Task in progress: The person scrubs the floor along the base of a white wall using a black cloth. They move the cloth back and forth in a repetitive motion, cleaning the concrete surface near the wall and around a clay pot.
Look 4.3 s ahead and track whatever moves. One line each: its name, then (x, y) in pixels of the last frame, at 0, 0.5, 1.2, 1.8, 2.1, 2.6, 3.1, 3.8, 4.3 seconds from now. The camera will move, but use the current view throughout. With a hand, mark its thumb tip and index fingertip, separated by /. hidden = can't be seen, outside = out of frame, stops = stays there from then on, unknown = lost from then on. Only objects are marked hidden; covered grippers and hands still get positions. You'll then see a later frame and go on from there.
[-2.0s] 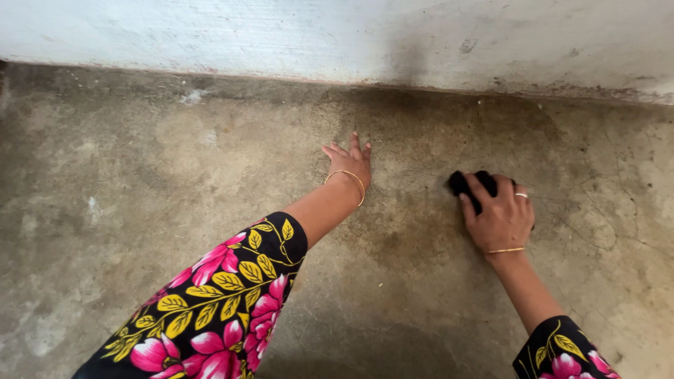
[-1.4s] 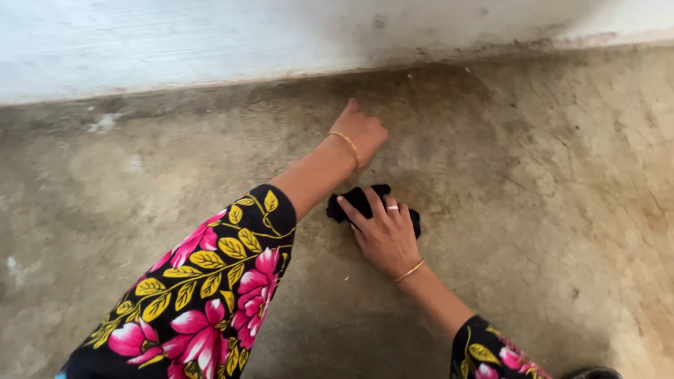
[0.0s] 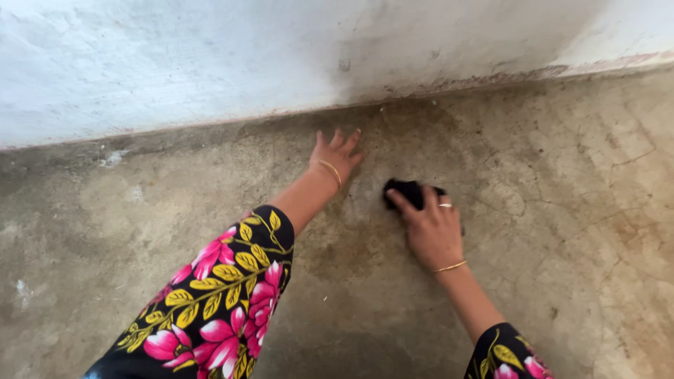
black cloth: (415, 198) (436, 207) (465, 207) (478, 183) (431, 187) (443, 172) (442, 183) (439, 162) (480, 140)
left hand: (342, 174)/(365, 151) (376, 217)/(397, 175) (366, 235)/(396, 177) (370, 241)/(394, 177) (367, 239)/(391, 174) (366, 242)/(390, 176) (373, 234)/(389, 174) (389, 234)/(387, 165) (392, 234)/(389, 166)
right hand: (409, 216)/(393, 192) (415, 227)/(428, 192) (443, 221)/(462, 190) (464, 193)/(479, 163) (417, 202)/(424, 171) (434, 181)/(432, 145) (454, 195)/(419, 180) (439, 176)/(424, 145) (475, 148)/(476, 114)

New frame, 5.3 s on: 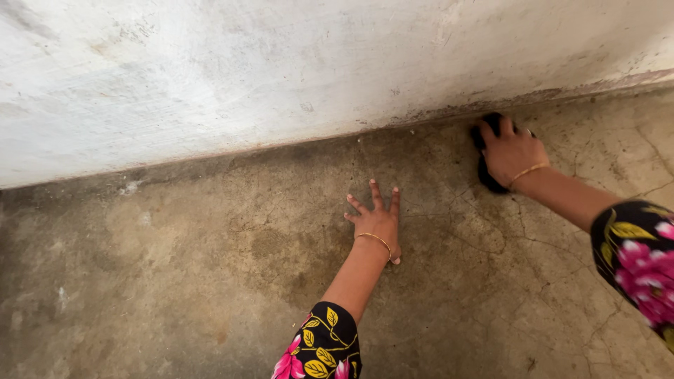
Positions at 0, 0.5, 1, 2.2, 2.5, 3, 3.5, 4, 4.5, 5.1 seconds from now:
black cloth: (495, 147) (444, 188) (514, 199) (466, 221) (513, 198) (469, 227) (525, 221) (515, 204) (490, 230) (498, 236)
right hand: (485, 154)/(483, 122) (450, 202)/(425, 179) (492, 211)/(501, 170) (480, 236)/(446, 203) (506, 213)/(496, 171) (488, 245)/(449, 214) (509, 231)/(509, 189) (510, 220)/(495, 181) (495, 258)/(475, 208) (508, 272)/(482, 220)

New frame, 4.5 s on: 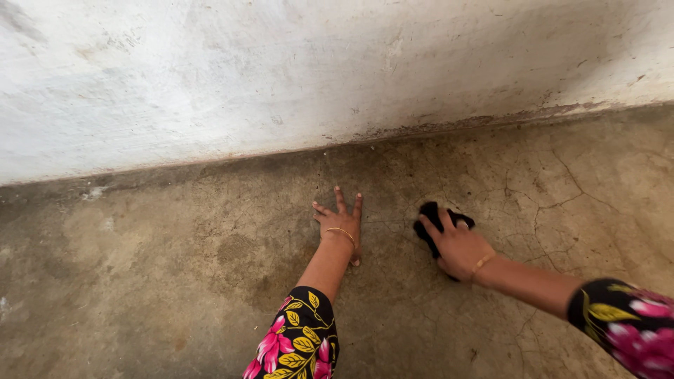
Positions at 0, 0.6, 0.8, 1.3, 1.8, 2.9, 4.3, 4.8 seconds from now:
black cloth: (440, 233) (447, 238) (420, 230) (446, 249) (465, 226) (417, 231) (438, 216) (441, 205)
left hand: (356, 264)/(358, 193) (356, 263)/(358, 192) (357, 264)/(359, 193) (358, 263)/(359, 192) (358, 264)/(359, 193) (360, 263)/(367, 205) (385, 215)/(391, 192) (406, 209)/(402, 190)
right hand: (445, 259)/(427, 213) (455, 270)/(433, 224) (433, 256)/(407, 219) (440, 277)/(430, 228) (459, 249)/(451, 204) (412, 259)/(402, 216) (433, 251)/(428, 194) (449, 241)/(428, 194)

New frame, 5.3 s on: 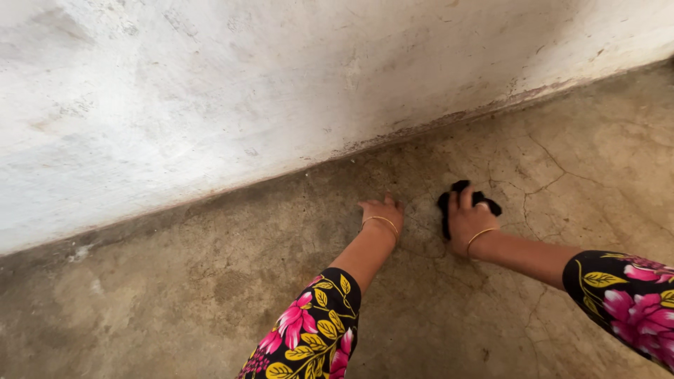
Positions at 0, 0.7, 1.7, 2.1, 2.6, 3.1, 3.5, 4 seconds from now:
black cloth: (464, 208) (440, 168) (444, 144) (480, 171) (483, 174) (487, 176) (461, 213) (503, 196)
left hand: (393, 222)/(398, 201) (409, 223)/(416, 181) (412, 223)/(420, 180) (411, 223)/(421, 180) (417, 221)/(425, 186) (413, 225)/(426, 188) (426, 250)/(427, 189) (415, 257)/(428, 196)
right hand: (450, 240)/(457, 191) (442, 199)/(427, 149) (457, 171)/(433, 132) (479, 203)/(477, 155) (484, 203)/(479, 154) (496, 200)/(482, 153) (477, 240)/(454, 195) (509, 219)/(497, 172)

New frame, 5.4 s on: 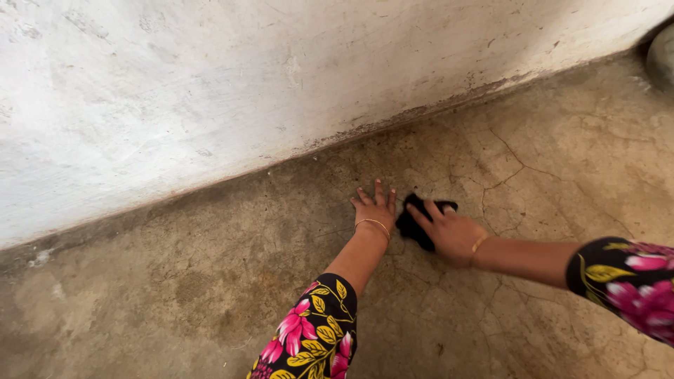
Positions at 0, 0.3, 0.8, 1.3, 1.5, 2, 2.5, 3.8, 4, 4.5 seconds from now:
black cloth: (423, 220) (432, 189) (419, 252) (434, 215) (417, 244) (446, 223) (426, 226) (449, 216) (469, 182) (415, 153)
left hand: (381, 226)/(391, 189) (377, 238)/(392, 191) (376, 242)/(392, 193) (376, 234)/(392, 192) (378, 237)/(391, 193) (377, 233)/(392, 191) (382, 225)/(390, 190) (376, 232)/(396, 194) (374, 233)/(397, 196) (388, 221)/(387, 165)
right hand: (435, 245)/(412, 203) (449, 212)/(422, 173) (439, 271)/(401, 258) (455, 234)/(421, 214) (437, 264)/(401, 251) (467, 240)/(432, 231) (450, 245)/(416, 233) (482, 233)/(437, 217) (492, 201)/(457, 177) (423, 176)/(406, 140)

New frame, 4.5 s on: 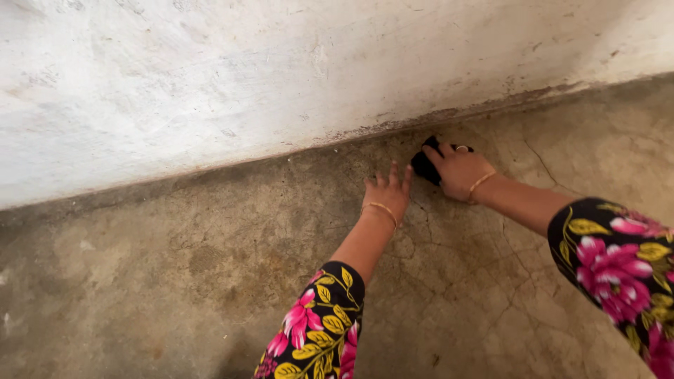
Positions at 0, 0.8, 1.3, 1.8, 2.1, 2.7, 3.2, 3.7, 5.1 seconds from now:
black cloth: (436, 161) (475, 128) (479, 185) (471, 203) (478, 201) (478, 195) (516, 220) (485, 202) (528, 196)
left hand: (399, 225)/(406, 170) (432, 202)/(427, 145) (428, 198)/(425, 152) (433, 206)/(428, 177) (454, 208)/(429, 168) (425, 241)/(421, 189) (445, 256)/(443, 194) (439, 253)/(440, 191) (447, 254)/(449, 193)
right hand: (441, 185)/(429, 147) (475, 152)/(465, 115) (476, 205)/(463, 171) (467, 236)/(448, 192) (456, 240)/(456, 196) (476, 205)/(459, 175) (501, 228)/(511, 199) (474, 212)/(474, 181) (515, 204)/(533, 175)

